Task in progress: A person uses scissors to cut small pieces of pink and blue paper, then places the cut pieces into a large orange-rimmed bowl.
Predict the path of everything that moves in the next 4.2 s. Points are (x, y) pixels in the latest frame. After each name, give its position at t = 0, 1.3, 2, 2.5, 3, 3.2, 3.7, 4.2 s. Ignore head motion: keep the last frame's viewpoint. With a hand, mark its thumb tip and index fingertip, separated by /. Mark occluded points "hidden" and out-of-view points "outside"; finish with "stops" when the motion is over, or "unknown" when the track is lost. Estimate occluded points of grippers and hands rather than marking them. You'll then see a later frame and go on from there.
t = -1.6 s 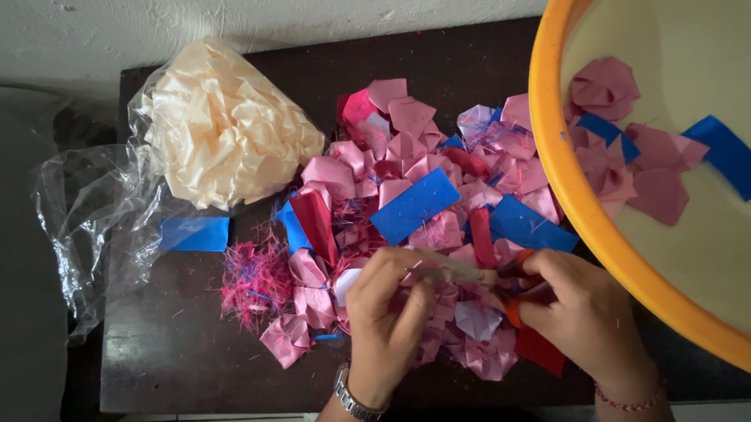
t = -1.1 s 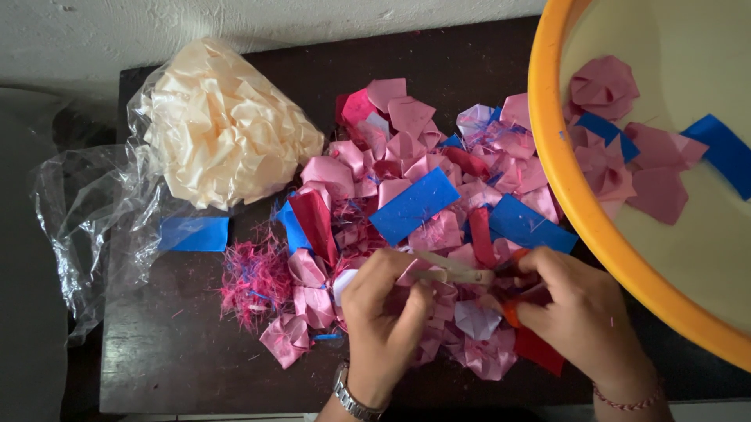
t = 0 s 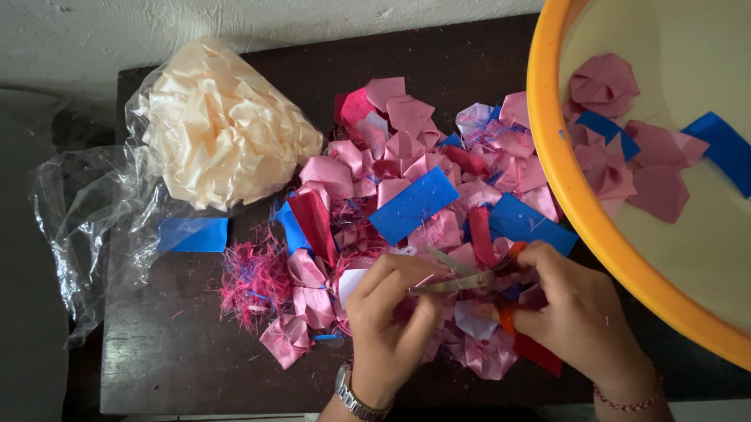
orange-handled scissors: (482, 279) (481, 279) (482, 278) (506, 278) (517, 312) (561, 314) (550, 313) (574, 319)
folded pink ribbon piece: (422, 279) (432, 277) (435, 277) (442, 278) (439, 289) (467, 302) (468, 326) (473, 309)
left hand: (429, 286)/(442, 277) (451, 283)/(458, 282) (448, 281)/(459, 283) (440, 277)/(444, 280) (444, 284)/(441, 280) (478, 303)/(476, 298) (381, 294)/(399, 247) (467, 301)/(473, 297)
right hand: (481, 318)/(517, 268) (510, 308)/(521, 275) (503, 306)/(522, 273) (497, 312)/(541, 300) (482, 350)/(495, 295) (482, 324)/(515, 294) (485, 333)/(511, 313) (494, 328)/(518, 305)

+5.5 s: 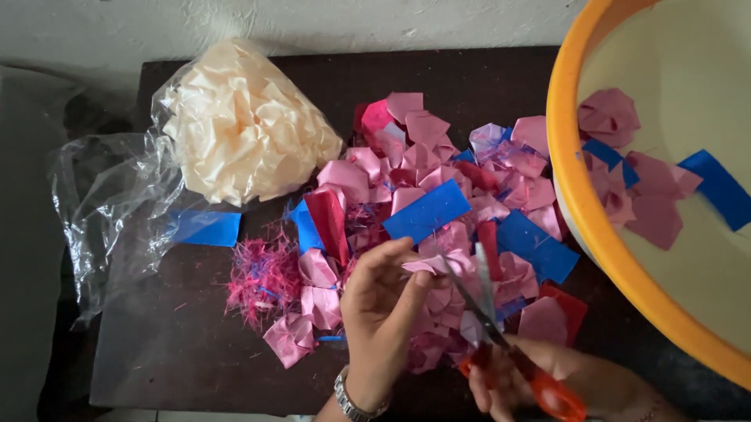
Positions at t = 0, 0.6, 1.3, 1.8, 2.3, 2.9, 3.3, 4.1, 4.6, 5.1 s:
orange-handled scissors: (492, 332) (480, 298) (485, 289) (486, 288) (486, 288) (490, 289) (491, 302) (517, 320) (556, 288) (537, 296)
folded pink ribbon piece: (432, 265) (430, 268) (418, 270) (415, 272) (419, 272) (418, 272) (426, 272) (474, 312) (483, 299) (469, 287)
left hand: (425, 276)/(410, 243) (417, 276)/(406, 265) (418, 281)/(409, 274) (423, 285)/(397, 265) (429, 286)/(405, 265) (430, 284)/(403, 262) (423, 280)/(398, 264) (472, 296)/(461, 278) (496, 318)/(480, 275) (471, 299)/(462, 284)
right hand: (500, 339)/(470, 359) (509, 321)/(522, 286) (515, 310)/(524, 282) (510, 311)/(527, 286) (513, 313)/(527, 284) (520, 306)/(532, 295) (498, 334)/(517, 275) (474, 356)/(487, 311) (505, 322)/(514, 307) (498, 328)/(523, 262)

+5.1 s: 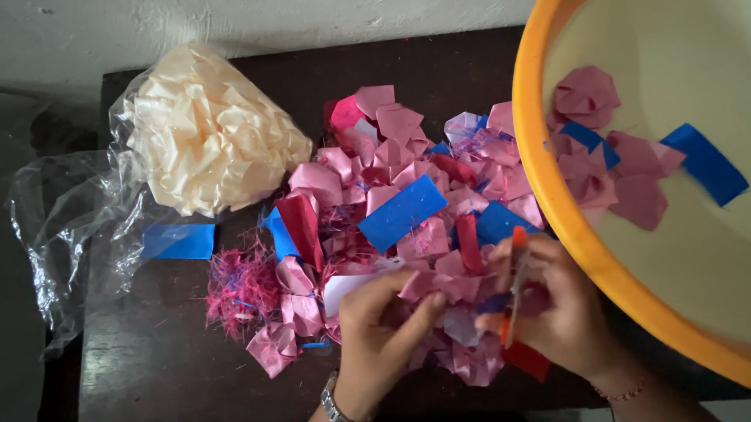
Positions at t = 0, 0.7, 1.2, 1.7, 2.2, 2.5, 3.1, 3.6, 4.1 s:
orange-handled scissors: (515, 288) (517, 322) (507, 323) (512, 319) (503, 322) (528, 303) (513, 319) (494, 317) (477, 285)
folded pink ribbon piece: (441, 286) (462, 300) (466, 312) (461, 299) (461, 302) (451, 298) (451, 300) (405, 282) (373, 282)
left hand: (443, 298)/(435, 283) (471, 314)/(471, 308) (468, 327)/(476, 321) (470, 312)/(471, 299) (468, 318)/(469, 295) (460, 315)/(455, 296) (467, 308)/(460, 305) (421, 289)/(413, 277) (391, 287)/(379, 280)
right hand: (478, 323)/(500, 254) (477, 329)/(499, 284) (469, 326)/(490, 292) (479, 325)/(497, 284) (473, 334)/(491, 302) (495, 321)/(509, 278) (480, 329)/(498, 289) (470, 363)/(480, 276) (517, 292)/(513, 264)

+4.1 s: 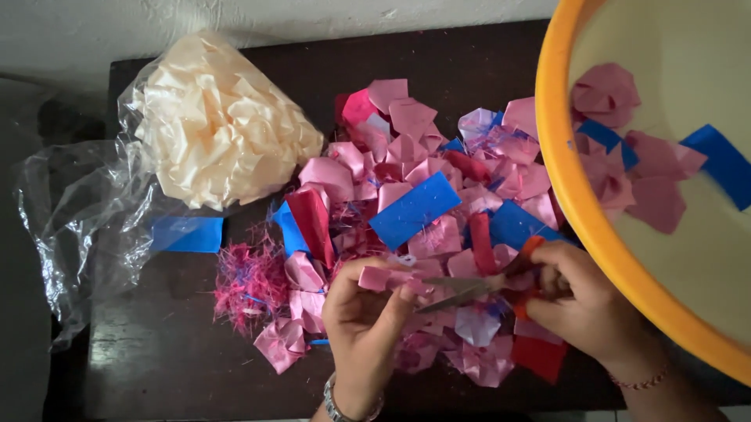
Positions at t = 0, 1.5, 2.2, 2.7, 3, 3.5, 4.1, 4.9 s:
orange-handled scissors: (490, 285) (488, 282) (487, 283) (486, 287) (509, 289) (525, 302) (540, 321) (547, 322)
folded pink ribbon piece: (391, 280) (377, 299) (383, 295) (384, 285) (407, 278) (452, 281) (469, 284) (464, 280)
left hand: (409, 286)/(397, 278) (414, 299)/(388, 283) (405, 291)/(389, 284) (399, 286)/(390, 279) (423, 285)/(410, 270) (455, 297)/(448, 261) (469, 308)/(463, 257) (463, 302)/(456, 255)
right hand: (531, 293)/(528, 264) (532, 276)/(530, 277) (528, 288)/(527, 283) (492, 317)/(518, 310) (497, 320)/(515, 298) (495, 327)/(519, 292) (498, 306)/(515, 280) (513, 311)/(523, 288)

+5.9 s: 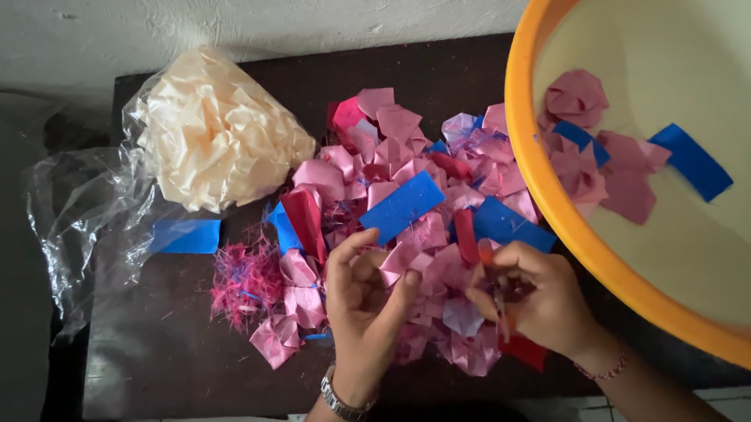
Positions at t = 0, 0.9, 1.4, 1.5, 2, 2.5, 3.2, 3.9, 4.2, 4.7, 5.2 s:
orange-handled scissors: (498, 298) (519, 288) (536, 276) (535, 277) (519, 288) (456, 334) (469, 338) (504, 305) (506, 277) (528, 282) (449, 279)
folded pink ribbon piece: (405, 263) (447, 278) (470, 278) (470, 282) (472, 293) (378, 248) (379, 271) (389, 210) (441, 82) (674, 165) (674, 165)
left hand: (412, 273)/(377, 237) (445, 285)/(421, 240) (403, 268)/(416, 248) (387, 271)/(415, 256) (453, 285)/(466, 273) (367, 256)/(360, 255) (365, 262)/(358, 260) (384, 224)/(369, 212) (539, 39)/(531, 27) outside (552, 370)/(443, 180)
right hand: (467, 302)/(488, 291) (476, 310)/(488, 280) (479, 296)/(500, 279) (482, 298)/(501, 277) (470, 312)/(489, 295) (464, 386)/(454, 347) (469, 383)/(458, 339) (489, 347)/(464, 300) (495, 310)/(480, 264) (516, 324)/(493, 293) (486, 364)/(450, 275)

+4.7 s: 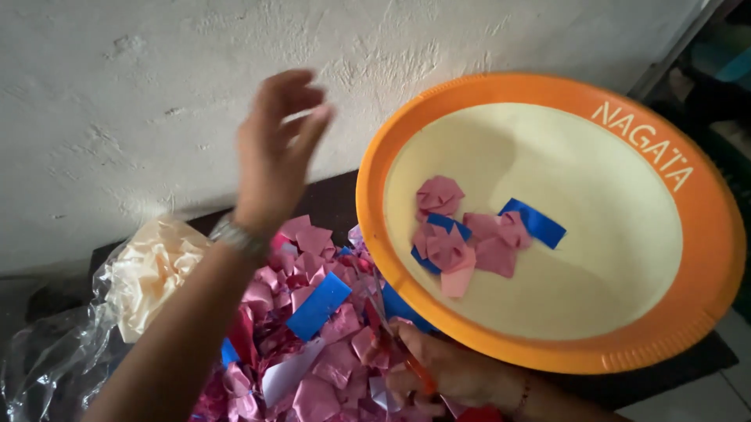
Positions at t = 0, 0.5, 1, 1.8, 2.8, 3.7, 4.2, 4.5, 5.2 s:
orange-handled scissors: (393, 342) (332, 354) (330, 395) (401, 325) (424, 350) stops
blue ribbon strip: (319, 306) (319, 306) (319, 306) (319, 306) (332, 333) (334, 323) stops
folded pink ribbon piece: hidden hidden hidden hidden (325, 309) (311, 289) (301, 277) (291, 314) (278, 306)
left hand: (328, 111)/(312, 82) (363, 397)/(293, 281) outside/(343, 330) (210, 335)/(211, 301) (44, 297)/(23, 262) (202, 308)/(209, 279) (287, 290)/(292, 264) (267, 265)/(276, 229) (197, 292)/(257, 227)
right hand: (379, 378)/(373, 358) (357, 416)/(343, 352) outside/(382, 394) (426, 360)/(426, 333) (341, 331)/(320, 311) (315, 283)/(318, 279) (310, 287)/(313, 280) (300, 313)/(300, 308) (270, 306)/(273, 303)

